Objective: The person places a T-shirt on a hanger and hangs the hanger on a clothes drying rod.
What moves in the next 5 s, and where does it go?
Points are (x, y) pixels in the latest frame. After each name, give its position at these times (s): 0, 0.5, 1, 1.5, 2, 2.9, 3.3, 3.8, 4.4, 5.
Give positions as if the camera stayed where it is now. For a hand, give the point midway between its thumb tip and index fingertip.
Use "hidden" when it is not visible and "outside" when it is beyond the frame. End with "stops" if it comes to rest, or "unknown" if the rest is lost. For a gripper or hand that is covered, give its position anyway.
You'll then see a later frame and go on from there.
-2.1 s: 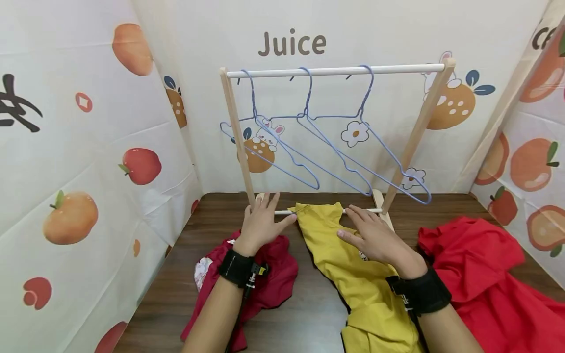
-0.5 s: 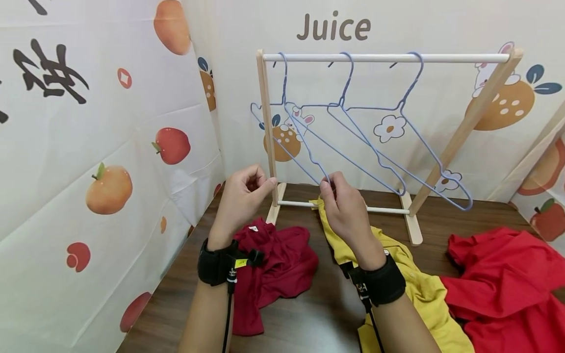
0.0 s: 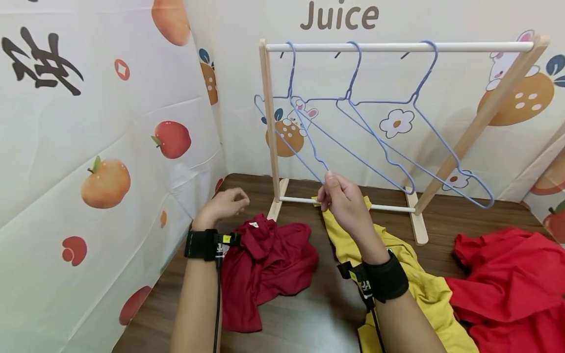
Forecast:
dark red T-shirt: (267, 263) (267, 263) (267, 263) (267, 263) (269, 262) (266, 250) (265, 248) stops
blue wire hanger: (294, 120) (296, 117) (328, 103) (325, 109) (341, 104) (356, 101) (357, 102) (360, 107) (332, 144) (313, 155)
left hand: (249, 203) (251, 217) (252, 223) (252, 220) (257, 222) (242, 180) (243, 174) (238, 167) (228, 159) (228, 160)
right hand: (326, 187) (335, 183) (371, 178) (402, 176) (436, 176) (469, 179) (472, 179) (495, 185) (513, 199) (483, 202)

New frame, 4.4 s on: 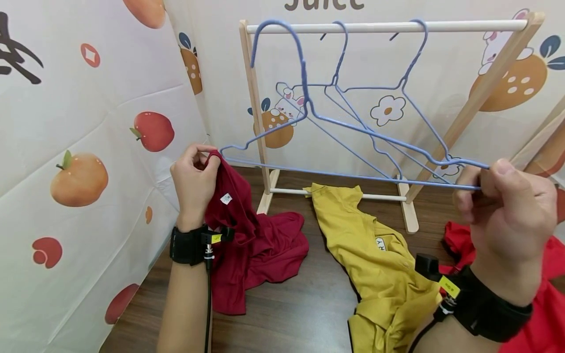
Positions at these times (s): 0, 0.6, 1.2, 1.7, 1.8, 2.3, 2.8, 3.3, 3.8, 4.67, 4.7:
blue wire hanger: (320, 133) (300, 146) (287, 142) (294, 130) (292, 130) (299, 127) (279, 131) (264, 146) (263, 148) (252, 161) (252, 161)
left hand: (211, 152) (211, 153) (214, 150) (194, 148) (194, 148) (187, 147) (202, 150) (213, 152) (224, 152) (245, 155) (244, 155)
right hand: (505, 188) (474, 193) (429, 181) (456, 178) (452, 176) (454, 175) (423, 177) (404, 184) (405, 185) (383, 180) (382, 178)

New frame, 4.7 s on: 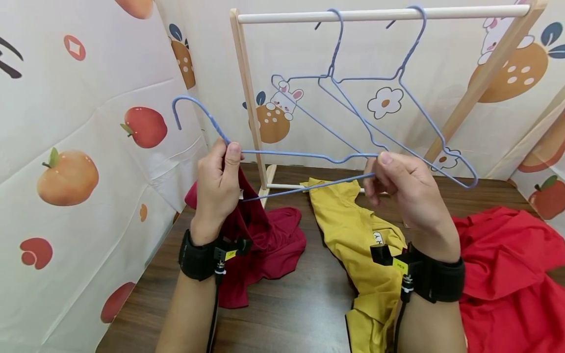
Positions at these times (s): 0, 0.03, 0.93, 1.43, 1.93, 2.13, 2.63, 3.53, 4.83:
dark red T-shirt: (252, 235) (252, 235) (254, 226) (260, 230) (273, 224) (274, 224) (283, 218) (282, 220) (280, 230)
blue wire hanger: (245, 157) (245, 157) (239, 139) (237, 140) (240, 143) (240, 142) (235, 153) (240, 170) (245, 170)
left hand: (238, 151) (237, 150) (219, 141) (212, 138) (218, 140) (215, 139) (221, 152) (231, 171) (236, 171)
right hand: (380, 174) (379, 173) (274, 226) (295, 210) (328, 200) (333, 200) (356, 187) (381, 187) (339, 180)

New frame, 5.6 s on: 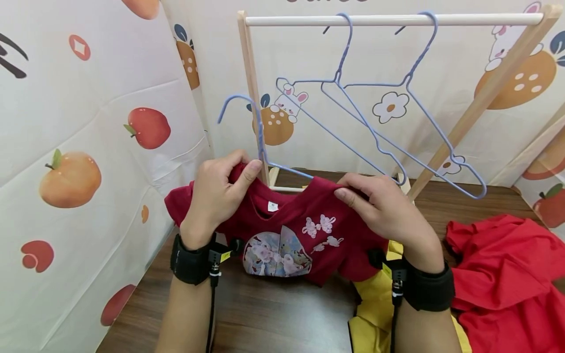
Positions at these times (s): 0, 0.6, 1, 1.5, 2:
dark red T-shirt: (287, 230) (292, 218) (292, 218) (297, 218) (345, 222)
blue wire hanger: (268, 169) (299, 142) (289, 146) (281, 141) (327, 133)
left hand: (254, 169) (208, 157) (229, 161) (221, 157) (240, 150)
right hand: (337, 197) (368, 187) (361, 190) (387, 192) (471, 184)

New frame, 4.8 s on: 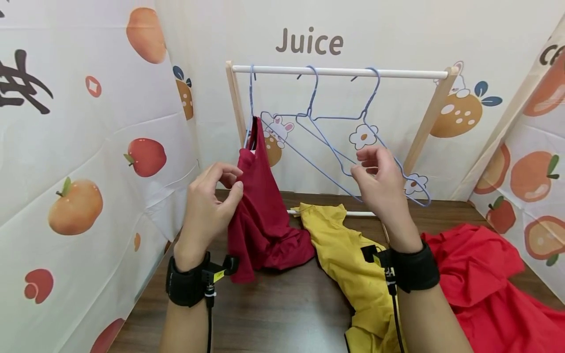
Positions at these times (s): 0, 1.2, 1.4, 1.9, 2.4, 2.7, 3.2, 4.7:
yellow T-shirt: (360, 277) (360, 277) (360, 277) (360, 277) (360, 277) (432, 276) (445, 261) (411, 252)
blue wire hanger: (313, 135) (342, 120) (364, 123) (458, 129) (509, 128) (507, 129) (464, 131) (452, 165)
left hand: (237, 178) (277, 193) (312, 212) (375, 257) (365, 232) (357, 236) (347, 210) (314, 171)
right hand: (356, 160) (379, 179) (405, 189) (495, 212) (512, 214) (512, 212) (503, 214) (551, 240)

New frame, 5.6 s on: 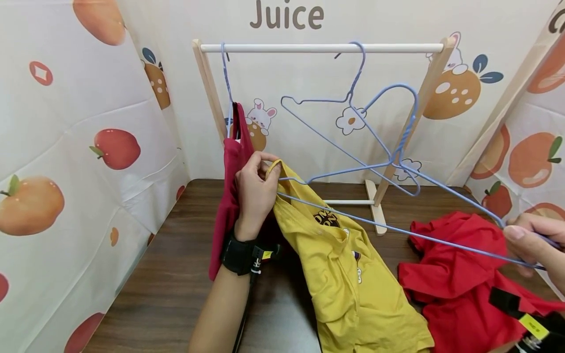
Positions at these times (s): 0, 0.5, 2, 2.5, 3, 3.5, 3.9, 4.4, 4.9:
yellow T-shirt: (346, 270) (346, 271) (350, 277) (347, 277) (336, 273) (320, 267) (329, 251) (340, 246) (343, 242)
blue wire hanger: (392, 178) hidden (325, 182) (315, 181) (287, 166) (265, 158) (235, 154) (238, 161) (257, 175)
left hand: (278, 160) (284, 161) (313, 173) (304, 169) (268, 155) (241, 148) (208, 146) (214, 151) (248, 168)

